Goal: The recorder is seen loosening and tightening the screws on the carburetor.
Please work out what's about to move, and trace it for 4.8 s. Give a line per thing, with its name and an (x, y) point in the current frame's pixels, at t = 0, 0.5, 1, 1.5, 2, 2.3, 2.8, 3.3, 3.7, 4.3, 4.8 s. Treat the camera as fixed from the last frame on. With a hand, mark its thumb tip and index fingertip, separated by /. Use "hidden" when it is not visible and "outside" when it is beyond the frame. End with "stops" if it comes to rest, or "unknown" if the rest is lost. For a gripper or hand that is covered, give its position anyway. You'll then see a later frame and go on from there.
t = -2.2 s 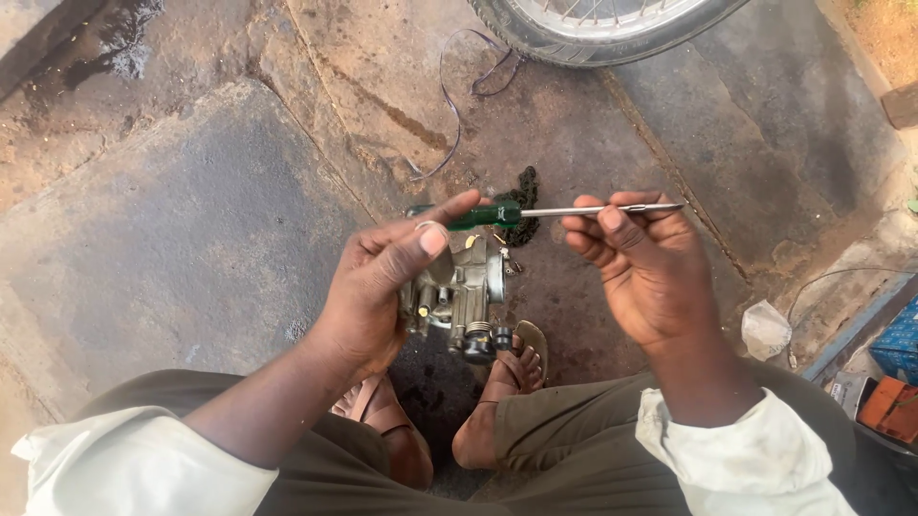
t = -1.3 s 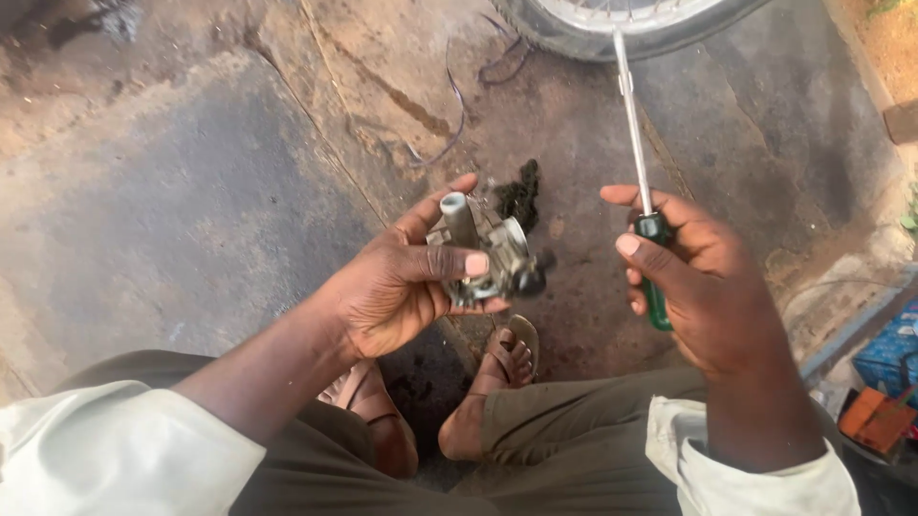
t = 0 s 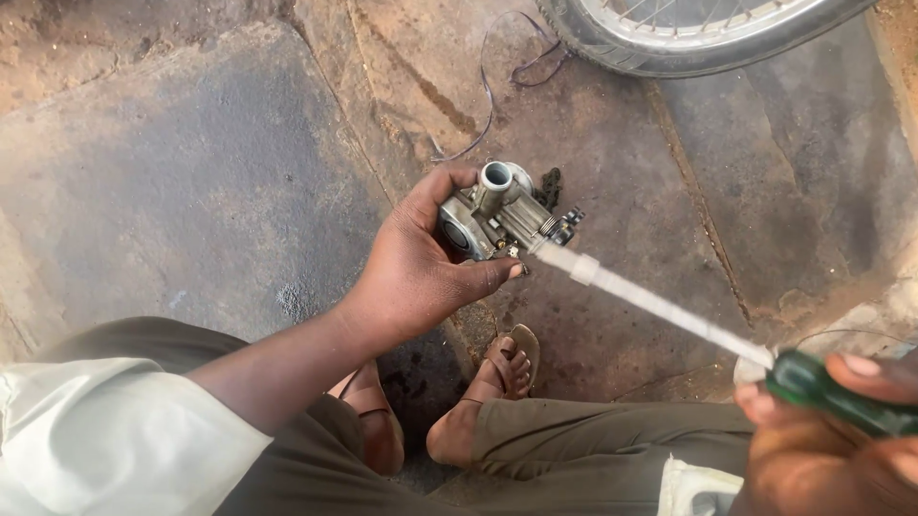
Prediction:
metal carburetor: (502, 215) (502, 212) (502, 215) (492, 212) (496, 213) (467, 192) (443, 148) (447, 153) (450, 154) (445, 158) (443, 160)
green-handled screwdriver: (743, 348) (716, 363) (728, 360) (684, 345) (650, 329) (630, 320) (581, 301) (570, 307) (578, 311) (581, 308) (569, 314)
left hand: (520, 272)/(499, 193) (504, 259)/(485, 177) (506, 258)/(491, 181) (500, 253)/(480, 177) (497, 256)/(481, 179) (466, 226)/(451, 162) (444, 191)/(436, 124) (447, 194)/(439, 136) (449, 197)/(443, 137) (448, 202)/(446, 133) (446, 205)/(443, 135)
right hand: (877, 420)/(840, 411) (836, 406)/(834, 370) (798, 381)/(736, 422) (784, 404)/(854, 322) unknown

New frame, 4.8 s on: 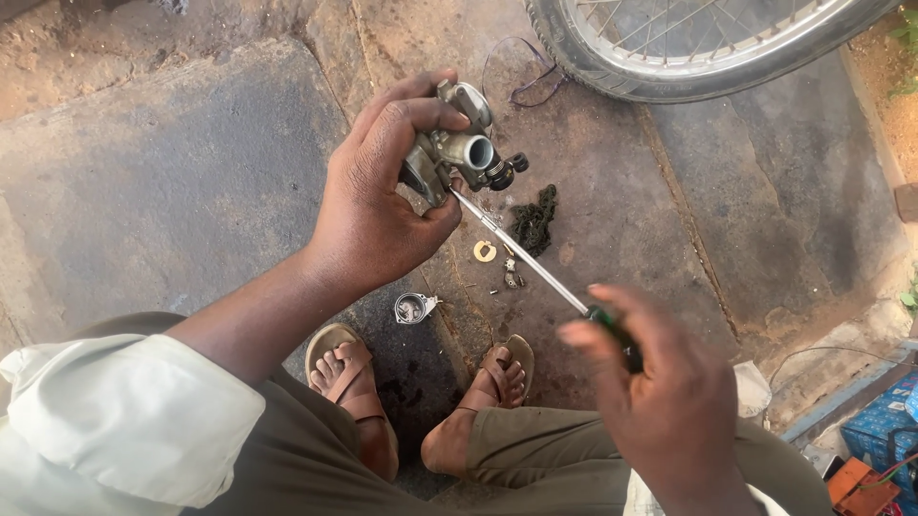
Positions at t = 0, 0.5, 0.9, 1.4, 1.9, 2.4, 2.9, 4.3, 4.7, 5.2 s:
metal carburetor: (453, 146) (459, 143) (457, 133) (462, 135) (464, 128) (420, 173) (443, 140) (416, 150) (409, 149) (421, 153)
green-handled screwdriver: (571, 298) (576, 289) (563, 281) (557, 290) (576, 279) (523, 297) (546, 263) (509, 290) (503, 295) (526, 288)
left hand: (455, 191)/(454, 121) (454, 181)/(455, 122) (457, 169)/(452, 114) (460, 176)/(457, 118) (461, 169)/(458, 113) (362, 95)/(406, 90) (392, 115)/(448, 109) (376, 102)/(411, 92) (373, 112)/(399, 103) (383, 121)/(397, 114)
right hand: (584, 333)/(611, 315) (581, 327)/(616, 310) (580, 316)/(597, 308) (564, 323)/(587, 295) (596, 313)/(619, 299) (544, 332)/(558, 298) (565, 323)/(531, 303) (541, 344)/(535, 304) (524, 354)/(527, 303) (554, 344)/(561, 289)

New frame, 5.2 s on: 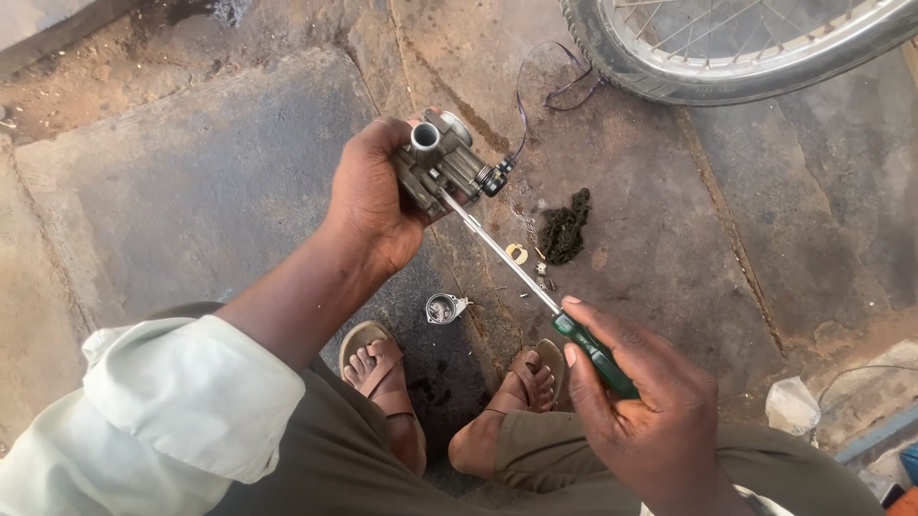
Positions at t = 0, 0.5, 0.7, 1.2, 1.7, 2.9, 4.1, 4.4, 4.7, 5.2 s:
metal carburetor: (445, 165) (443, 167) (438, 162) (443, 165) (455, 162) (453, 178) (478, 198) stops
green-handled screwdriver: (544, 297) (542, 304) (546, 297) (557, 306) (529, 320) (560, 296) (580, 322) (579, 324) (583, 326) (575, 332)
left hand: (409, 135)/(423, 128) (408, 133)/(430, 127) (401, 133)/(425, 118) (412, 126)/(434, 101) (418, 120)/(443, 97) (416, 148)/(438, 136) (446, 160)/(470, 164) stops
right hand: (571, 353)/(578, 299) (579, 363)/(589, 320) (585, 354)/(588, 315) (595, 367)/(599, 322) (571, 369)/(541, 330) (616, 357)/(636, 340) (639, 397)/(654, 356) (641, 397)/(652, 356) (643, 398)/(655, 357) (624, 426)/(626, 385)

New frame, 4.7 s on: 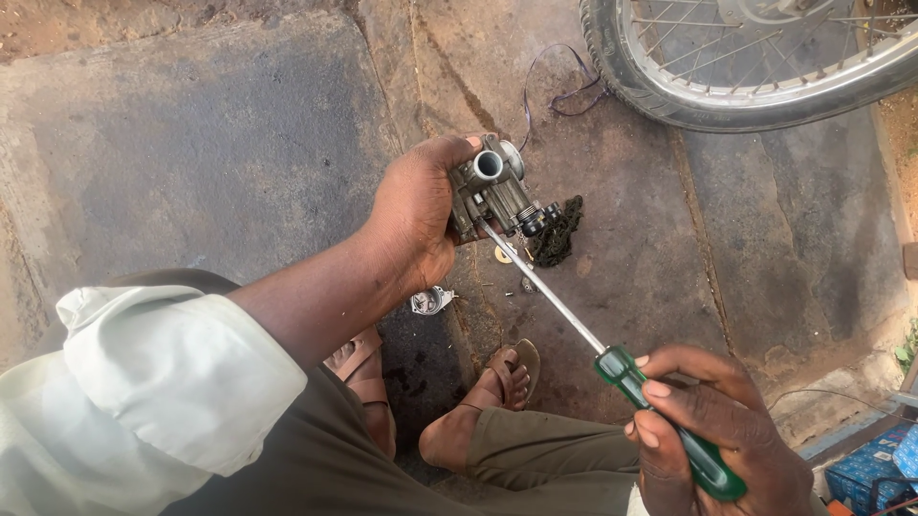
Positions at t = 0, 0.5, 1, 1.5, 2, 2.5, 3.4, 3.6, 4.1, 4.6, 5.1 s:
green-handled screwdriver: (591, 338) (580, 343) (577, 332) (577, 332) (573, 332) (575, 335) (572, 332) (580, 335) (576, 337) stops
left hand: (468, 144)/(492, 149) (464, 145)/(487, 152) (458, 139)/(486, 134) (456, 139)/(483, 135) (454, 136)/(478, 131) (455, 146)/(475, 150) (461, 152)/(480, 162) stops
right hand: (646, 416)/(663, 377) (622, 442)/(629, 402) (627, 402)/(634, 355) (625, 399)/(633, 351) (621, 403)/(632, 349) (623, 419)/(633, 364) (622, 437)/(650, 382) (625, 422)/(671, 375) (622, 435)/(653, 385) (628, 433)/(643, 392) (619, 440)/(641, 388)

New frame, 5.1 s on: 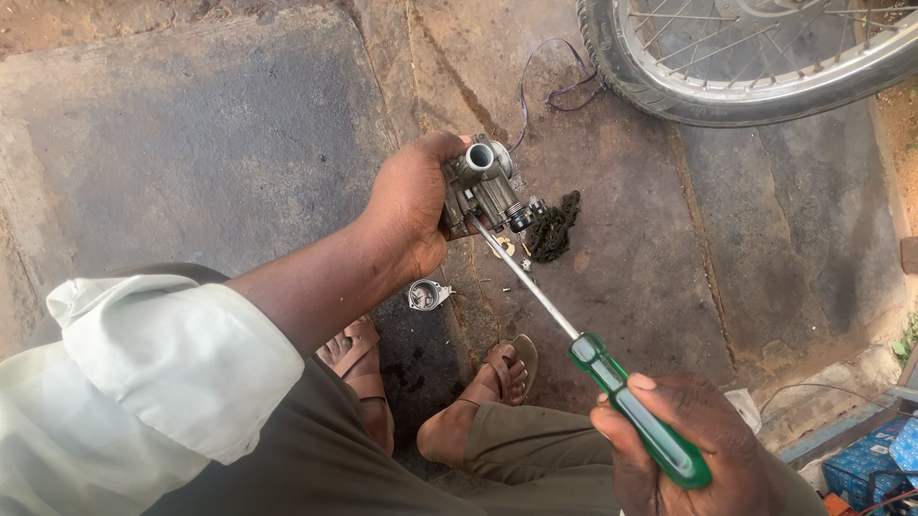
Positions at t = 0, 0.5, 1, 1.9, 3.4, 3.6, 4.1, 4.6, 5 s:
metal carburetor: (483, 189) (484, 190) (484, 191) (500, 208) stops
left hand: (460, 144)/(479, 158) (461, 143)/(477, 158) (461, 147)/(480, 162) (476, 159)/(495, 173) stops
right hand: (616, 433)/(638, 381) (599, 427)/(627, 383) (601, 422)/(641, 381) (769, 474)/(720, 422) (759, 498)/(718, 426) (756, 496)/(716, 427) (749, 492)/(710, 424) (749, 485)/(705, 420) (747, 481)/(702, 419)

